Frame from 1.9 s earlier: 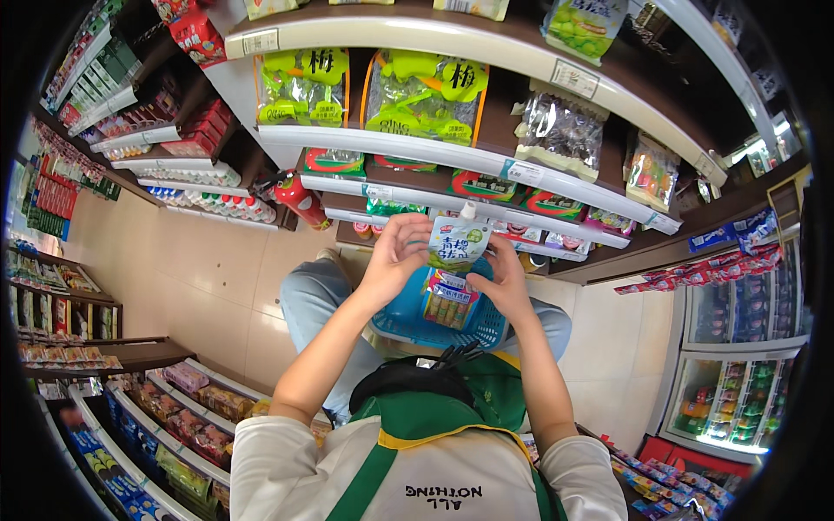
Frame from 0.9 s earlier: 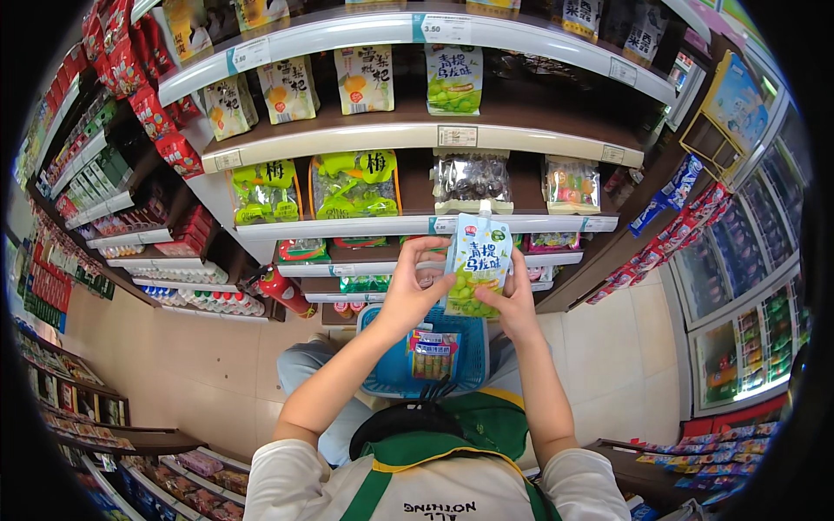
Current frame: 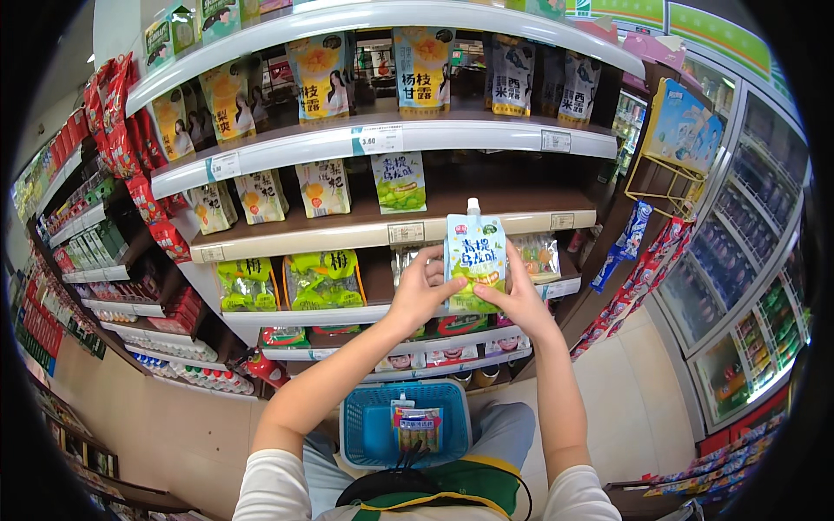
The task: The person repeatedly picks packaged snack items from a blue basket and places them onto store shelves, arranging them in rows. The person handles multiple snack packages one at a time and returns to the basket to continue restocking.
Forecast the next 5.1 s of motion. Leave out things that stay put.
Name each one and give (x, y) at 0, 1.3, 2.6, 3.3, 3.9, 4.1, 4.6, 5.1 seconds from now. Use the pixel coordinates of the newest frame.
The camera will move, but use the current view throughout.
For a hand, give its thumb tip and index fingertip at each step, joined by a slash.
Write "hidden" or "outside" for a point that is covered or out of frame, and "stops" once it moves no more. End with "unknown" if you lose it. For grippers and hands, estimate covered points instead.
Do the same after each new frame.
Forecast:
green grape jelly spout pouch: (476, 262) (475, 176) stops
left hand: (464, 281)/(448, 251) (467, 172)/(450, 156) (459, 175)/(451, 179) (463, 177)/(452, 178) (452, 197)/(442, 180) (445, 223)/(434, 204) (395, 326)/(389, 313) (384, 393)/(380, 388)
right hand: (479, 285)/(494, 236) (469, 183)/(491, 147) (481, 177)/(499, 186) (493, 174)/(500, 184) (499, 196)/(505, 176) (486, 218)/(492, 195) (431, 317)/(433, 294) (420, 382)/(421, 367)

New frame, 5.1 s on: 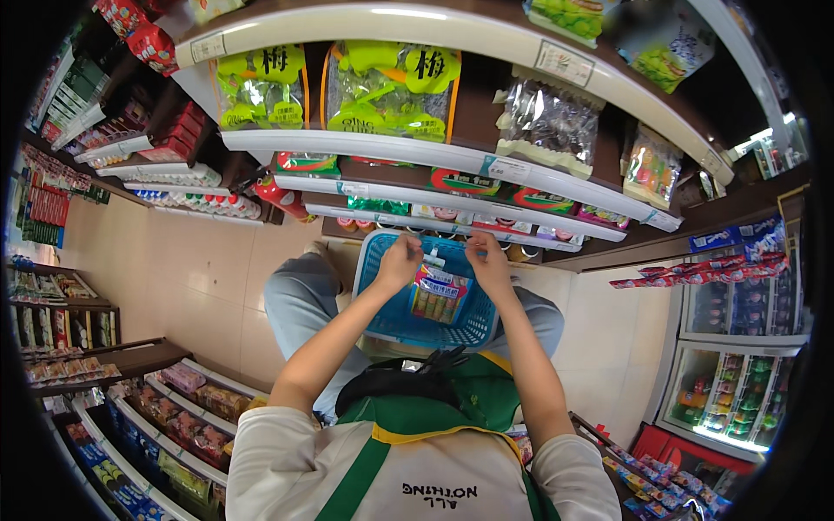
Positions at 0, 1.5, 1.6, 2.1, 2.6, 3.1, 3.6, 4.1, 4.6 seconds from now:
green grape jelly spout pouch: (431, 264) (434, 277) (435, 279) (437, 279) (442, 273) (466, 257) (536, 257) (590, 267) (591, 250)
left hand: (419, 252)/(415, 244) (424, 281)/(418, 273) (424, 283)/(418, 274) (420, 285)/(421, 270) (425, 280)/(427, 266) (439, 259)/(443, 245) (499, 242)/(514, 213) (566, 257)/(579, 198) (559, 297)/(556, 240)
right hand: (467, 251)/(473, 233) (443, 281)/(443, 282) (444, 282)/(443, 284) (448, 285)/(453, 275) (457, 287)/(462, 268) (482, 279)/(492, 252) (529, 287)/(574, 238) (563, 298)/(624, 227) (592, 276)/(633, 227)

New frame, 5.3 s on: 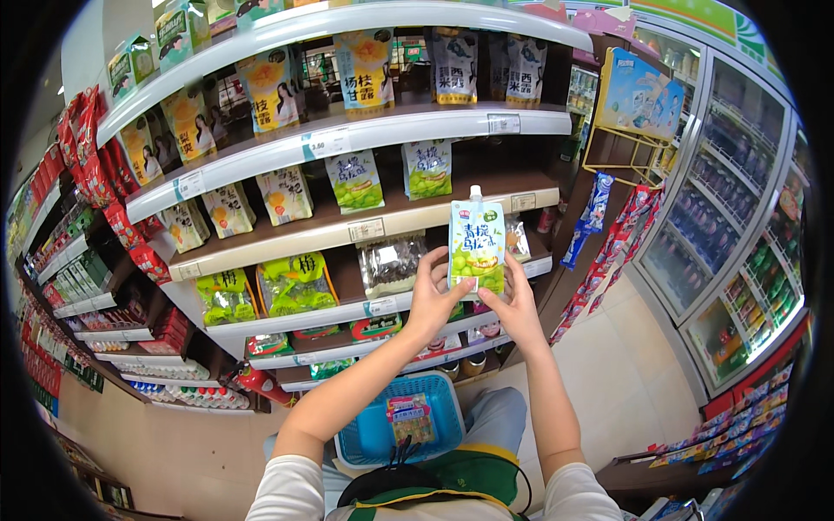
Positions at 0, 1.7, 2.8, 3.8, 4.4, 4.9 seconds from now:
green grape jelly spout pouch: (427, 168) (427, 168) (427, 168) (427, 168) (413, 168) (411, 171)
green grape jelly spout pouch: (477, 246) (489, 162) (484, 162) (464, 166) stops
left hand: (473, 282)/(452, 252) (468, 181)/(467, 159) (472, 188)/(461, 161) (461, 193)/(439, 166) (433, 201)/(415, 174) (415, 200)/(388, 180)
right hand: (480, 291)/(501, 249) (492, 175)/(510, 152) (488, 179)/(503, 157) (471, 183)/(487, 164) (470, 183)/(480, 162) (426, 202)/(434, 170)

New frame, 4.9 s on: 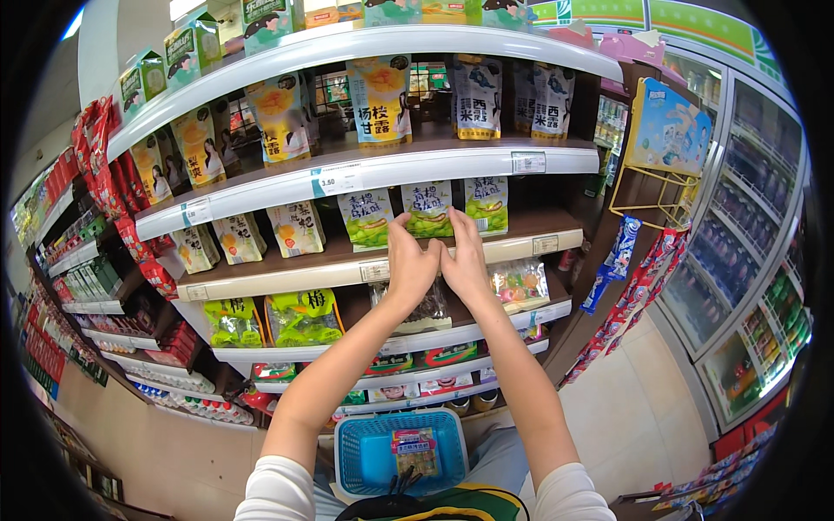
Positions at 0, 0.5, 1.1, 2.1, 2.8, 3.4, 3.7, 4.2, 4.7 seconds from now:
left hand: (431, 240)/(403, 217) (432, 244)/(408, 219) (488, 232)/(457, 211) (416, 356)/(405, 331) (394, 440)/(387, 434) (387, 470)/(378, 470) (395, 474)/(384, 476) (404, 477)/(390, 479) (412, 474)/(395, 476)
right hand: (442, 242)/(451, 209) (453, 237)/(458, 207) (490, 231)/(505, 201) (450, 344)/(465, 311) (432, 430)/(439, 410) (444, 461)/(455, 449) (441, 462)/(456, 454) (440, 465)/(450, 463) (442, 464)/(445, 464)

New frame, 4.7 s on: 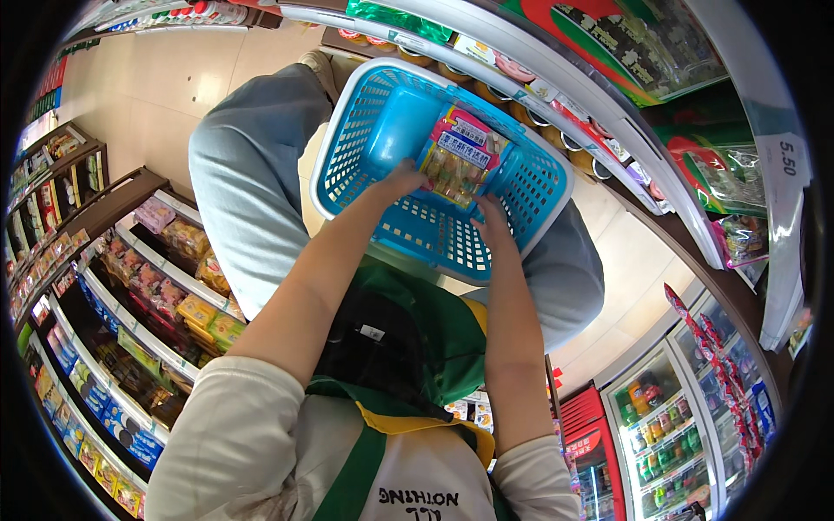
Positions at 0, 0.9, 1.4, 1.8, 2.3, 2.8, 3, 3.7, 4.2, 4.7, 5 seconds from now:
pink and blue candy pack: (460, 159) (454, 172) (472, 170) (501, 194) (631, 311) hidden hidden hidden hidden hidden hidden
left hand: (434, 187)/(410, 164) (424, 193)/(414, 169) (419, 205)/(417, 175) (421, 227)/(419, 195) (451, 288)/(460, 247) (650, 454)/(705, 434) unknown
right hand: (478, 195)/(479, 189) (472, 201)/(484, 193) (484, 219)/(500, 205) (513, 247)/(541, 226) (586, 340)/(636, 319) (683, 457)/(732, 436) (710, 471)/(741, 453) unknown

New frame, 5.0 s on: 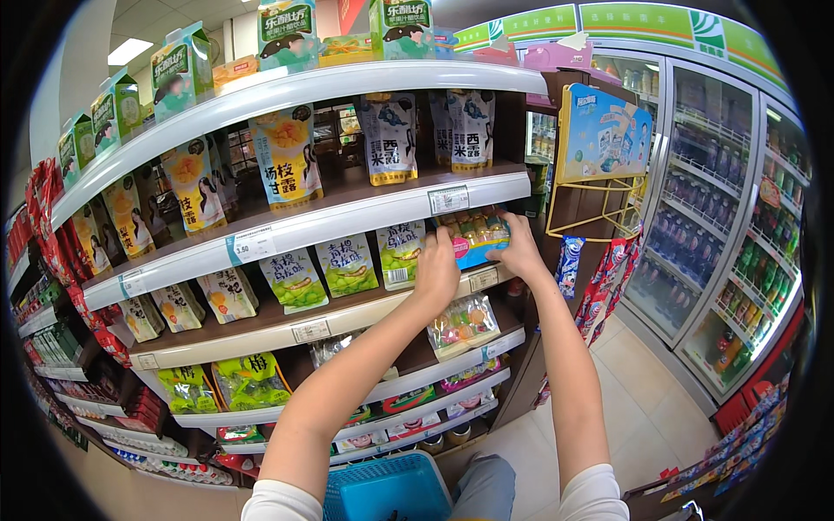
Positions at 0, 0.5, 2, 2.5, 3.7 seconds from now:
left hand: (442, 259)/(445, 234) (446, 262)/(447, 241) (451, 271)/(450, 261) (464, 294)/(464, 266) (322, 485)/(311, 469)
right hand: (489, 256)/(498, 215) (488, 252)/(498, 214) (495, 253)/(501, 232) (485, 284)/(508, 250) (382, 464)/(383, 432)

